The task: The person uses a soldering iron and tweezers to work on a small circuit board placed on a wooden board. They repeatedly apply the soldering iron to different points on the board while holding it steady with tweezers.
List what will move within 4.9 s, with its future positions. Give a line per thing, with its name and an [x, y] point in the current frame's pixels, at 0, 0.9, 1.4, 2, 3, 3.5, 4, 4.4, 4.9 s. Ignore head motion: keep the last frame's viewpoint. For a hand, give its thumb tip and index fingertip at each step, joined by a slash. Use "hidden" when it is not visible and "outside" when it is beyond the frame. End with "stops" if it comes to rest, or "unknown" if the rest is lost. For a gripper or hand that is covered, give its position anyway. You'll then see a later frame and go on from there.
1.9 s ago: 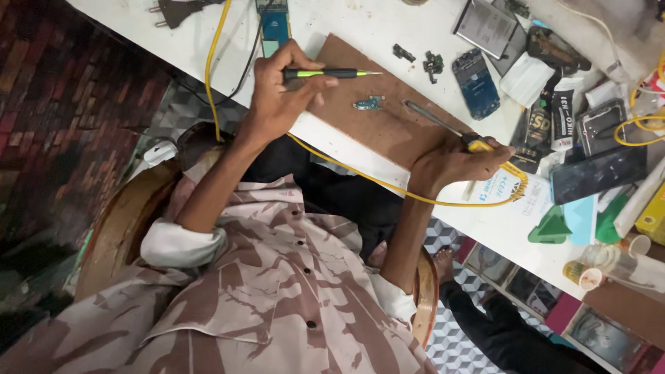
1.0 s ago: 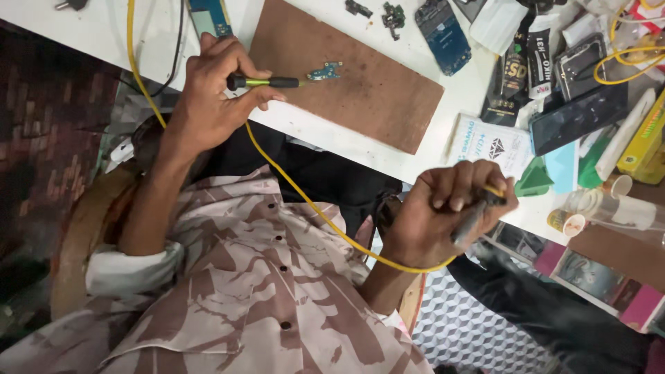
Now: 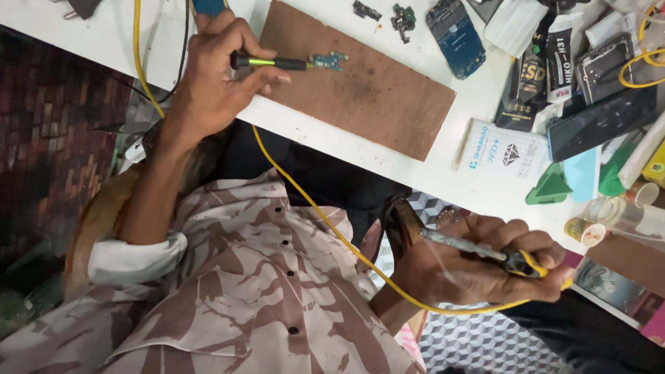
yellow soldering iron: [523, 263] [469, 125] [457, 152] [454, 128] [457, 103] [443, 97] [446, 100] [426, 102] [384, 131]
black and green precision screwdriver: [273, 62] [293, 59] [283, 82] [295, 95] [273, 37] [283, 31] [289, 24] [301, 18] [307, 32]
left hand: [286, 72]/[258, 61] [291, 75]/[275, 59] [277, 80]/[262, 94] [286, 101]/[285, 93] [281, 32]/outside [291, 27]/outside [293, 23]/outside [304, 21]/outside [314, 37]/outside
right hand: [582, 282]/[524, 264] [514, 137]/[480, 122] [498, 161]/[472, 151] [492, 132]/[465, 126] [515, 111]/[472, 110] [502, 104]/[459, 99] [499, 114]/[461, 95] [473, 105]/[452, 102] [386, 139]/[401, 125]

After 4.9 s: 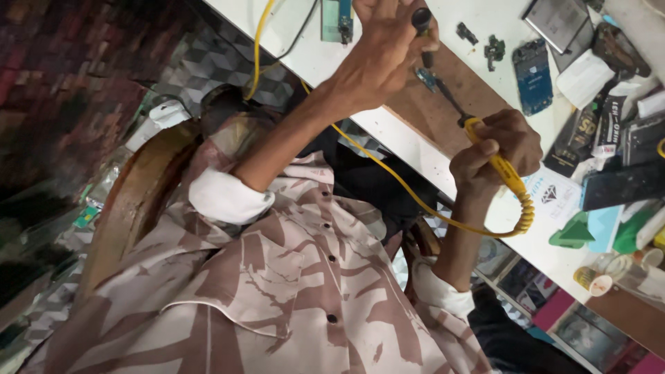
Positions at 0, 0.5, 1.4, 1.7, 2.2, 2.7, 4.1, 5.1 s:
yellow soldering iron: [479, 133] [475, 138] [509, 150] [508, 144] [506, 141] [507, 139] [503, 138] [473, 159]
black and green precision screwdriver: [424, 39] [426, 49] [422, 52] [424, 48] [423, 48] [424, 55] [424, 49] [405, 53]
left hand: [423, 47]/outside [427, 54]/[437, 18] [425, 52]/[436, 17] [419, 47]/[431, 17] [425, 50]/[438, 13] [427, 60]/[432, 53] [418, 51]/[439, 20] [402, 50]/[414, 42]
right hand: [491, 136]/[487, 133] [491, 143]/[486, 136] [551, 160]/[522, 149] [550, 155]/[515, 143] [549, 154]/[515, 141] [551, 153]/[518, 139] [538, 152]/[507, 142] [474, 168]/[489, 151]

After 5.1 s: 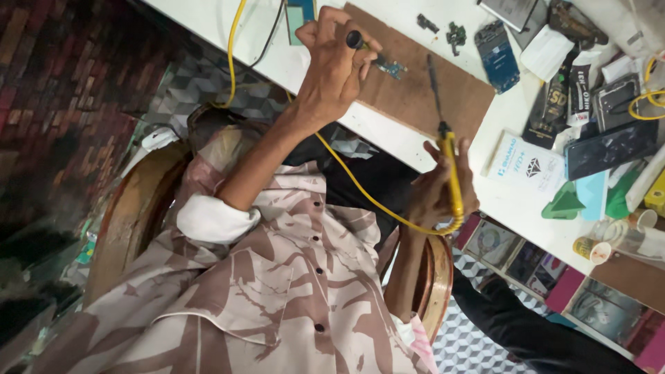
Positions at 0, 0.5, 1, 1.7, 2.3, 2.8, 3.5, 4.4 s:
yellow soldering iron: [449, 148] [406, 152] [398, 152] [403, 153] [405, 162] [438, 153] [434, 161] [503, 180]
black and green precision screwdriver: [369, 52] [363, 43] [363, 49] [362, 56] [366, 54] [365, 60] [364, 63] [351, 57]
left hand: [366, 49]/[376, 40] [358, 40]/[369, 20] [362, 51]/[368, 37] [354, 54]/[369, 40] [359, 59]/[372, 47] [367, 64]/[370, 50] [365, 64]/[373, 45] [351, 51]/[356, 52]
right hand: [449, 156]/[465, 139] [399, 160]/[411, 147] [393, 162]/[396, 143] [398, 172]/[397, 147] [411, 182]/[400, 161] [455, 157]/[442, 143] [450, 159]/[443, 149] [533, 198]/[499, 189]

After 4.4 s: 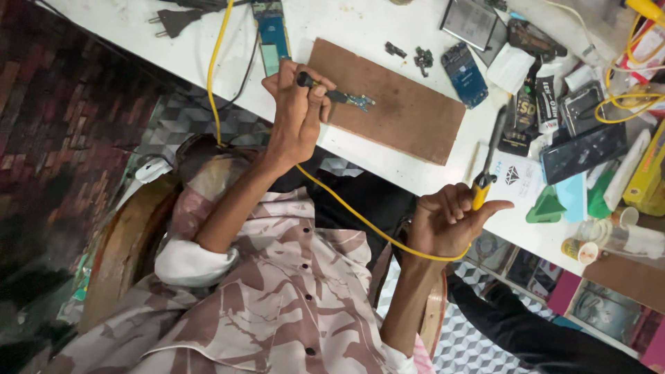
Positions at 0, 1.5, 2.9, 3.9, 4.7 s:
yellow soldering iron: [481, 191] [449, 30] [449, 26] [475, 116] [472, 115]
black and green precision screwdriver: [322, 89] [299, 59] [304, 59] [311, 66] [311, 52]
left hand: [321, 85]/[327, 84] [296, 53]/[306, 56] [300, 50]/[305, 58] [295, 48]/[310, 60] [300, 34]/[316, 47]
right hand: [512, 207]/[478, 200] [457, 15]/[453, 26] [452, 19]/[447, 24] [499, 134]/[483, 105] [507, 122]/[477, 110]

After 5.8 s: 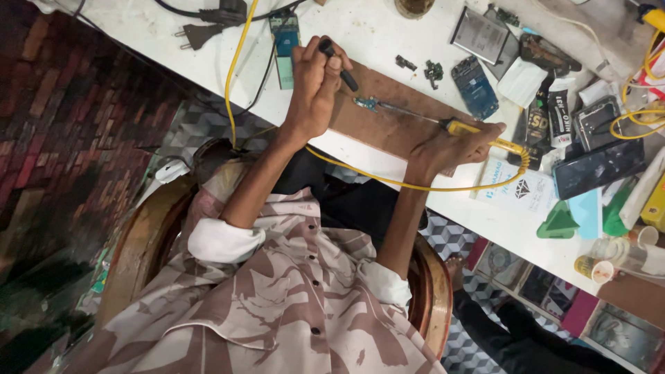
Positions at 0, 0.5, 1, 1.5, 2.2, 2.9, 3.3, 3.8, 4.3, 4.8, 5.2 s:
yellow soldering iron: [461, 128] [460, 125] [458, 122] [459, 120] [411, 110] [435, 78] [435, 92] [428, 100] [423, 93] [425, 84] [451, 131]
left hand: [337, 57]/[344, 65] [340, 60]/[349, 67] [342, 61]/[351, 65] [343, 61]/[353, 62] [341, 60]/[352, 67] [346, 60]/[354, 61] [343, 60]/[351, 61] [345, 59]/[351, 61] [345, 60]/[351, 55] [347, 68]/[349, 46] [342, 59]/[347, 56]
right hand: [503, 129]/[470, 134] [507, 127]/[473, 128] [509, 123]/[473, 121] [518, 111]/[474, 109] [406, 86]/[414, 115] [435, 58]/[442, 72] [440, 75]/[452, 81] [447, 75]/[441, 90] [440, 66]/[431, 85] [429, 62]/[460, 55] [469, 125]/[463, 131]

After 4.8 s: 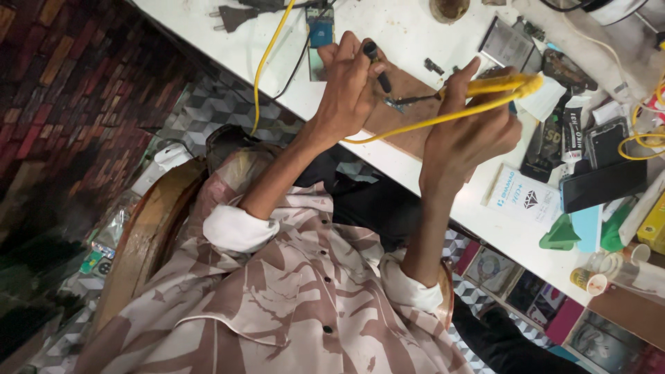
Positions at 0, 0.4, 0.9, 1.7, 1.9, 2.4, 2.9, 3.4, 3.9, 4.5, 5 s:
yellow soldering iron: [460, 90] [481, 139] [509, 80] [492, 53] [487, 52] [484, 50] [479, 50] [481, 47] [483, 48] [519, 140] [483, 139]
left hand: [377, 68]/[382, 47] [376, 59]/[378, 56] [378, 57]/[380, 62] [380, 67]/[384, 64] [383, 69]/[386, 67] [380, 67]/[383, 67] [382, 61]/[384, 63] [380, 59]/[381, 61] [379, 61]/[381, 64] [384, 65]/[388, 53] [381, 54]/[384, 56]
right hand: [466, 68]/[500, 65] [501, 133]/[492, 139] [510, 82]/[520, 78] [484, 55]/[500, 51] [479, 52]/[491, 46] [474, 54]/[486, 46] [469, 56]/[483, 45] [473, 58]/[485, 42] [476, 60]/[490, 44] [564, 152]/[533, 149] [524, 139]/[498, 140]

